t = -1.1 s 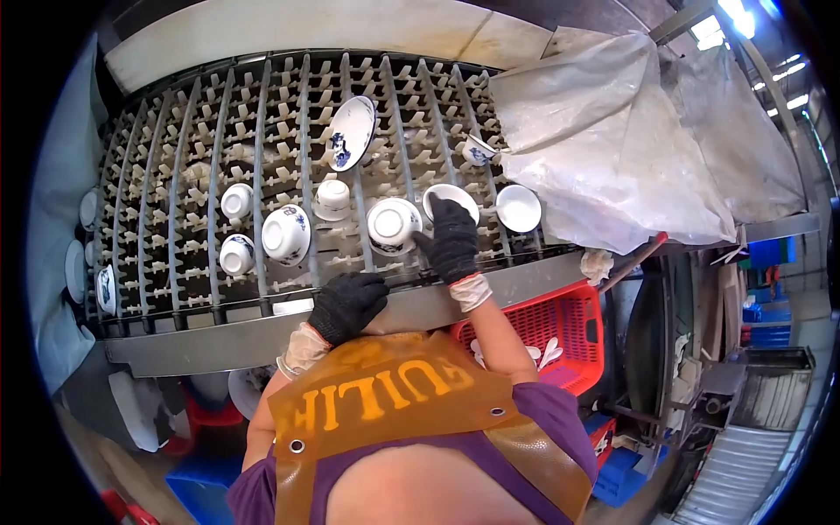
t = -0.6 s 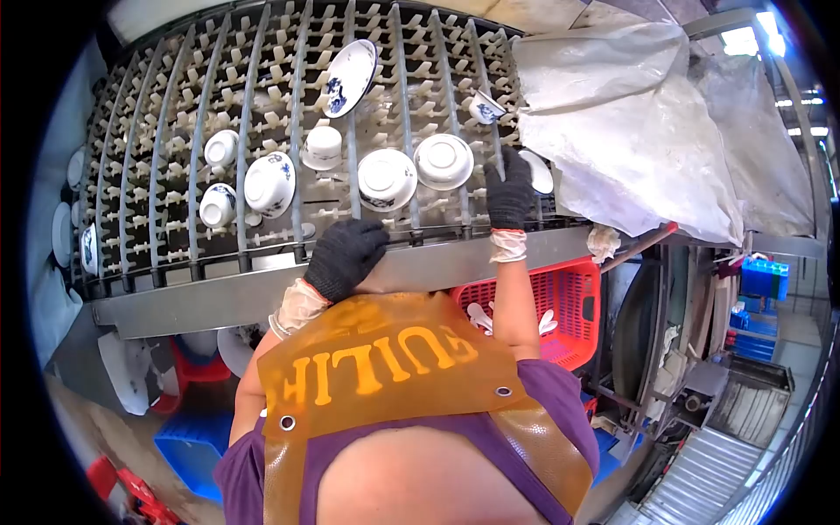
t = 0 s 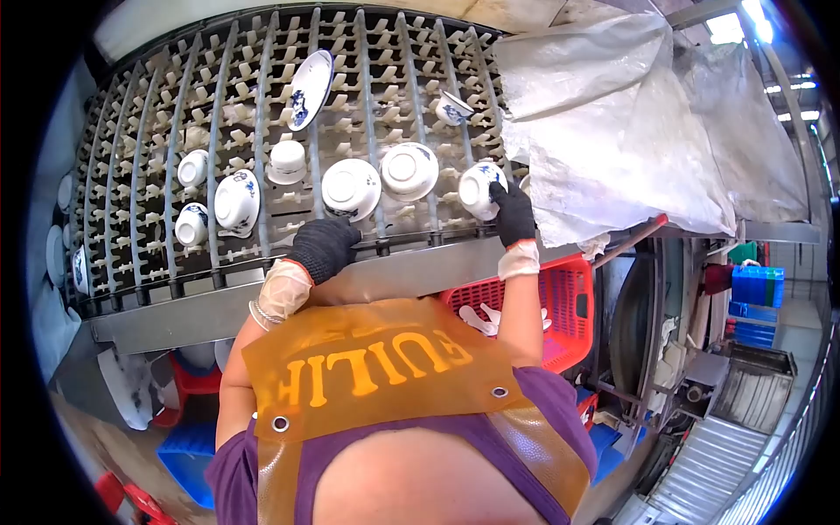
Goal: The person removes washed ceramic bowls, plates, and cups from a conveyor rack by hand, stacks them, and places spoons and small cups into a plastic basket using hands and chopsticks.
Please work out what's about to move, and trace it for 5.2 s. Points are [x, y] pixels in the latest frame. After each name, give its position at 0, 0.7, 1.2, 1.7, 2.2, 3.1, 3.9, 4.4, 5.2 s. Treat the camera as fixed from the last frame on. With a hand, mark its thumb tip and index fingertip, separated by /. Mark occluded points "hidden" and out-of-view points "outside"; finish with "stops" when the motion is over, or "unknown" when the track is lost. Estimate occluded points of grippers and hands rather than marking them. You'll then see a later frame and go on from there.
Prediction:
white bowl with blue pattern: [482, 190] [455, 185] stops
white cup with blue pattern: [454, 109] [448, 106] [435, 134] stops
white ceramic cup: hidden [541, 201] [540, 194] [481, 135] stops
white bowl with blue pattern: hidden [545, 187] [545, 187] [545, 187] [549, 188] [525, 186] stops
white bowl with blue pattern: hidden hidden hidden hidden [535, 126] [513, 114] [514, 127] stops
white plate with blue pattern: hidden hidden hidden hidden hidden [528, 141] [525, 65] stops
white ceramic spoon: hidden hidden [481, 187] [481, 187] [481, 187] hidden hidden [358, 250] [406, 232]
black chopsticks: [383, 239] [390, 226] [232, 309] [255, 304] [360, 247] [475, 193] [417, 229] [362, 266] [403, 251]
left hand: [353, 255]/[349, 245] [355, 241]/[359, 232] [188, 299]/[194, 283] [215, 291]/[228, 279] [383, 227]/[394, 205] [481, 200]/[481, 190] [485, 178]/[482, 170] [339, 262]/[336, 240] [389, 248]/[388, 225]
right hand: [491, 184]/[487, 180] [449, 104]/[453, 92] [533, 197]/[554, 186] [510, 134]/[512, 125] [551, 190]/[556, 175] [523, 105]/[525, 102] [537, 69]/[540, 64] [557, 113]/[573, 104] [557, 111]/[557, 108]

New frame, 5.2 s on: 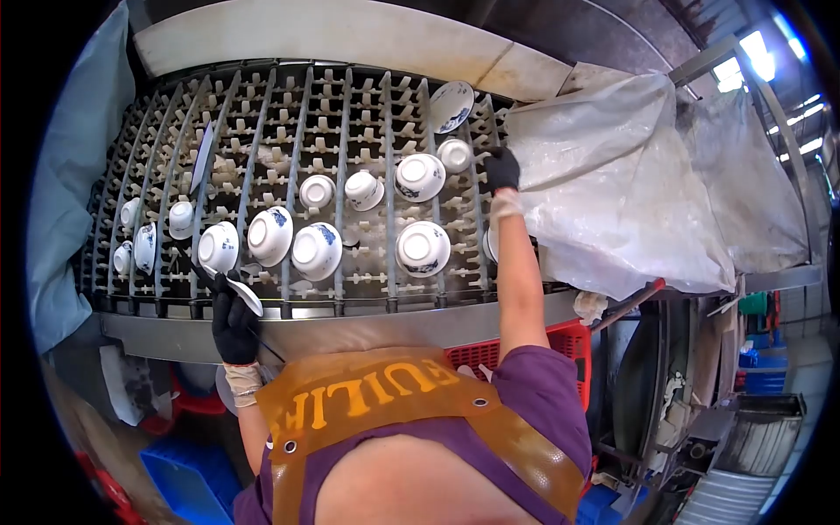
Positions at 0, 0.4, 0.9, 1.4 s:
white bowl with blue pattern: [491, 244] [497, 239] [469, 236] [469, 236]
white ceramic spoon: [244, 294] [259, 293] [363, 287] [563, 332]
black chopsticks: [236, 312] [243, 298] [336, 296] [317, 282]
left hand: [223, 308]/[223, 286] [236, 293]/[238, 271] [346, 284]/[357, 267] [313, 265]/[318, 242]
right hand: [485, 153]/[488, 149] [491, 245]/[504, 224] [426, 278]/[425, 254] [564, 329]/[557, 326]

